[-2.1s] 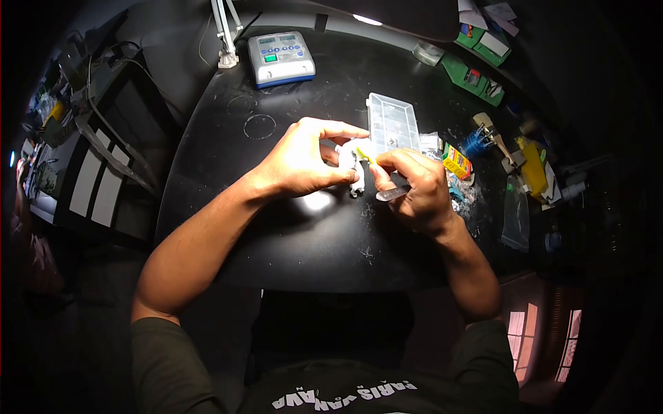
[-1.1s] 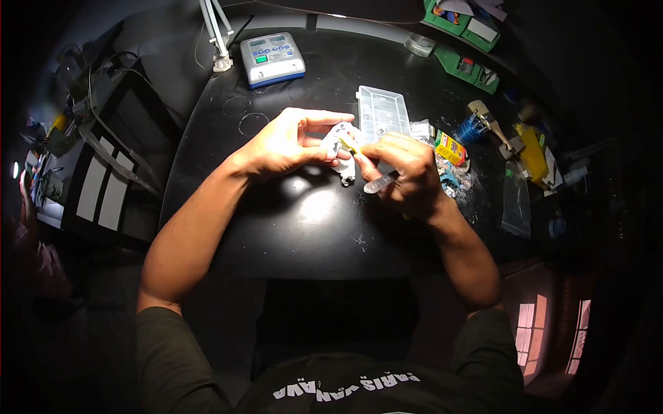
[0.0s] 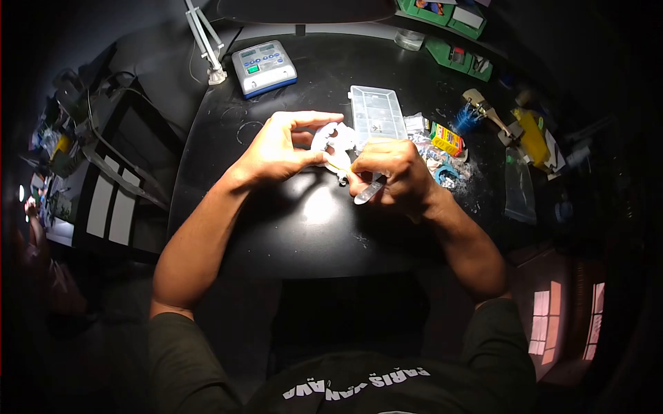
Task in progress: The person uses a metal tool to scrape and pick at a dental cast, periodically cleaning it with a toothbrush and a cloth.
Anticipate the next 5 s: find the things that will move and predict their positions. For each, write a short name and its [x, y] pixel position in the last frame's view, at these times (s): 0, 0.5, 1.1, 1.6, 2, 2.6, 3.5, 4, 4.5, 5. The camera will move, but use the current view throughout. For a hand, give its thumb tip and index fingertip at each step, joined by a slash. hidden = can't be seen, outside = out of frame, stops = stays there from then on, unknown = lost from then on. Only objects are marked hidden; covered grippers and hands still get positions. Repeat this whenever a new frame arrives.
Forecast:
white dental cast: [325, 140] [318, 120] [311, 118] [298, 137] [305, 146] [305, 140] [314, 125] [321, 128] [325, 131] [333, 132]
metal scalpel: [375, 186] [353, 219] [431, 150] [401, 139] [377, 147] [383, 150] [406, 132] [399, 143] [390, 154] [384, 162]
yellow toothbrush: [343, 170] [345, 210] [366, 215] stops
crumpled white cloth: [343, 153] [343, 153] [343, 153] [343, 153] [343, 153] [330, 156] [329, 162] stops
left hand: [327, 159]/[342, 120] [322, 127]/[325, 101] [313, 128]/[322, 100] [304, 151]/[309, 144] [309, 162]/[311, 152] [322, 158]/[322, 146] [330, 141]/[320, 105] [335, 149]/[323, 114] [338, 151]/[335, 113] [342, 148]/[348, 112]
right hand: [354, 182]/[363, 176] [353, 214]/[354, 204] [423, 129]/[386, 127] [405, 118]/[385, 122] [354, 138]/[359, 149] [365, 132]/[365, 154] [419, 108]/[386, 124] [368, 133]/[375, 126] [359, 142]/[363, 133] [351, 151]/[359, 140]

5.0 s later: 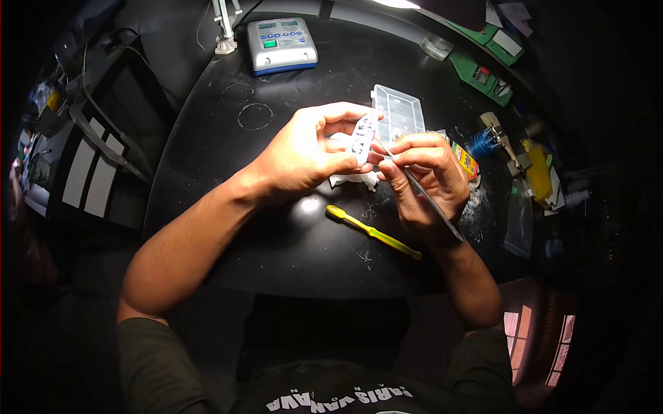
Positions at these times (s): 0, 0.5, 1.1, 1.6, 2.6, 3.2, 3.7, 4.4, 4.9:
white dental cast: [363, 139] [350, 131] [323, 148] [324, 161] [331, 139] [364, 148] [365, 155] [371, 151] [374, 149]
metal scalpel: [417, 187] [425, 185] [387, 197] [390, 189] [428, 163] [421, 172] [430, 181] [439, 189] [435, 185]
crumpled white cloth: [353, 177] [353, 177] [344, 158] [349, 158] [363, 172] [363, 172] hidden hidden hidden
left hand: [373, 161]/[382, 117] [358, 155]/[367, 112] [327, 173]/[332, 156] [340, 176]/[346, 166] [356, 172]/[363, 111] [369, 175]/[378, 125] [368, 186]/[384, 133] [377, 185]/[388, 124] [375, 177]/[390, 125]
right hand: [381, 166]/[394, 156] [387, 163]/[397, 158] [361, 187]/[365, 182] [359, 189]/[367, 182] [396, 147]/[403, 151] [387, 157]/[389, 150] [392, 163]/[399, 160] [404, 167]/[412, 168] [402, 165]/[406, 161]

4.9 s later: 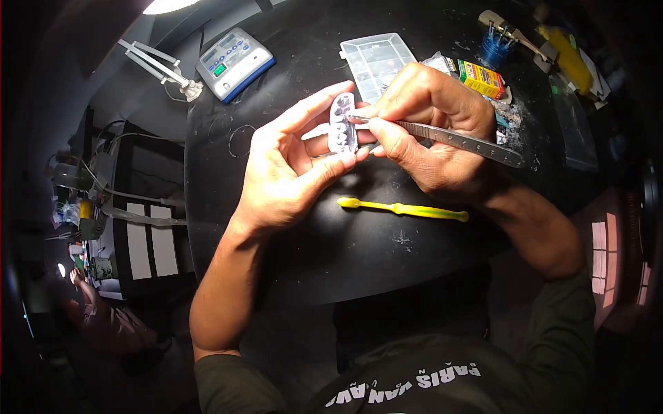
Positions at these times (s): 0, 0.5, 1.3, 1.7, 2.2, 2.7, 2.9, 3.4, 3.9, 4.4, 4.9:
white dental cast: [343, 124] [336, 131] [339, 133] [338, 133] [339, 133] [342, 133] [341, 133] [341, 132] [341, 132] [337, 133] [334, 137]
metal scalpel: [433, 134] [425, 137] [437, 135] [434, 144] [433, 141] [434, 141] [432, 141] [430, 141] [434, 137] [429, 143] [415, 141]
left hand: [358, 156]/[350, 86] [358, 167]/[343, 94] [361, 166]/[349, 91] [359, 173]/[347, 101] [358, 170]/[345, 98] [358, 172]/[347, 102] [359, 172]/[346, 101] [359, 172]/[346, 99] [359, 171]/[348, 98] [351, 165]/[349, 102] [347, 172]/[346, 109]
right hand: [380, 128]/[380, 121] [376, 134]/[377, 122] [377, 128]/[391, 123] [368, 138]/[382, 133] [379, 131]/[385, 130] [377, 135]/[386, 133] [372, 139]/[383, 134] [371, 134]/[383, 132] [375, 126]/[386, 124] [375, 137]/[381, 137] [371, 146]/[370, 140]

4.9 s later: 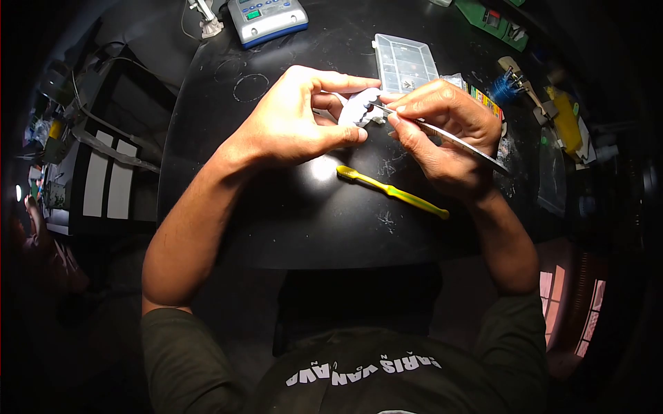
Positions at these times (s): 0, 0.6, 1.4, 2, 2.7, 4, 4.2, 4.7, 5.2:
white dental cast: [357, 108] [358, 109] [355, 111] [355, 111] [364, 111] [362, 112] [362, 113] [358, 110] [369, 100]
metal scalpel: [437, 131] [439, 134] [435, 135] [433, 135] [440, 144] [446, 138] stops
left hand: [360, 141]/[375, 89] [366, 140]/[378, 92] [357, 138]/[378, 92] [360, 137]/[379, 94] [374, 135]/[381, 97] [370, 149]/[373, 99] [370, 151]/[373, 100] [374, 149]/[363, 91] [386, 129]/[378, 72]

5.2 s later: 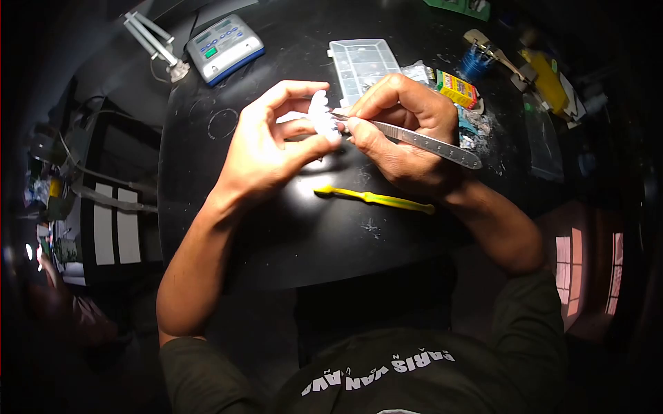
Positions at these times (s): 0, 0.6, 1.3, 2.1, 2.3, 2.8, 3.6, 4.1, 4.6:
white dental cast: [322, 116] [325, 114] [323, 119] [322, 115] [321, 112] [313, 104] [275, 87] [312, 113] [301, 109]
metal scalpel: [406, 136] [416, 140] [410, 143] [409, 149] [408, 151] [440, 142] [356, 202] [379, 143] [386, 134]
yellow toothbrush: [374, 198] [374, 198] [374, 198] [374, 198] [374, 198] [374, 198] [337, 200] [338, 118] [344, 113]
left hand: [343, 141]/[326, 85] [338, 135]/[314, 91] [339, 139]/[313, 97] [339, 138]/[313, 93] [336, 137]/[314, 92] [321, 120]/[315, 76] [292, 103]/[275, 64] [321, 130]/[320, 86] [306, 125]/[319, 85]
right hand: [356, 126]/[360, 119] [359, 128]/[374, 127] [361, 132]/[375, 132] [358, 129]/[375, 131] [353, 131]/[369, 130] [394, 93]/[384, 99] [348, 219]/[354, 197] [331, 132]/[341, 126] [345, 121]/[359, 121]

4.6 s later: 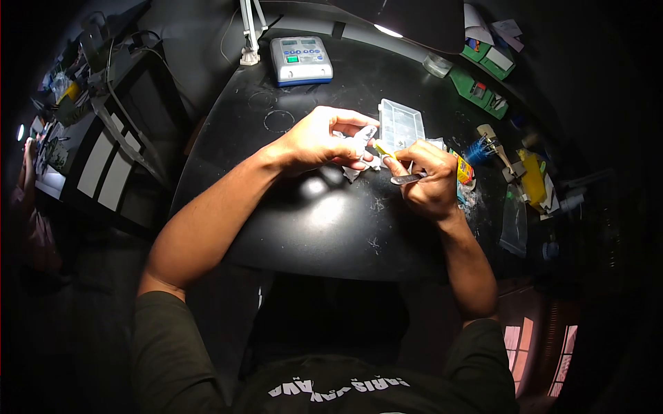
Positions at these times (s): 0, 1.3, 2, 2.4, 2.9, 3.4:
white dental cast: [363, 139] [353, 118] [357, 124] [355, 122] [363, 129] [372, 140]
metal scalpel: [412, 178] [379, 219] [411, 200] [442, 179] [420, 165] [415, 175]
yellow toothbrush: [387, 154] [360, 212] [379, 228] stops
left hand: [366, 151]/[379, 128] [362, 136]/[358, 106] [368, 143]/[362, 113] [363, 135]/[362, 107] [367, 138]/[371, 112] [366, 144]/[384, 123]
right hand: [388, 159]/[398, 163] [359, 220]/[373, 210] [382, 175]/[384, 178] [467, 153]/[417, 154] [398, 153]/[399, 143] [389, 160]/[391, 150]

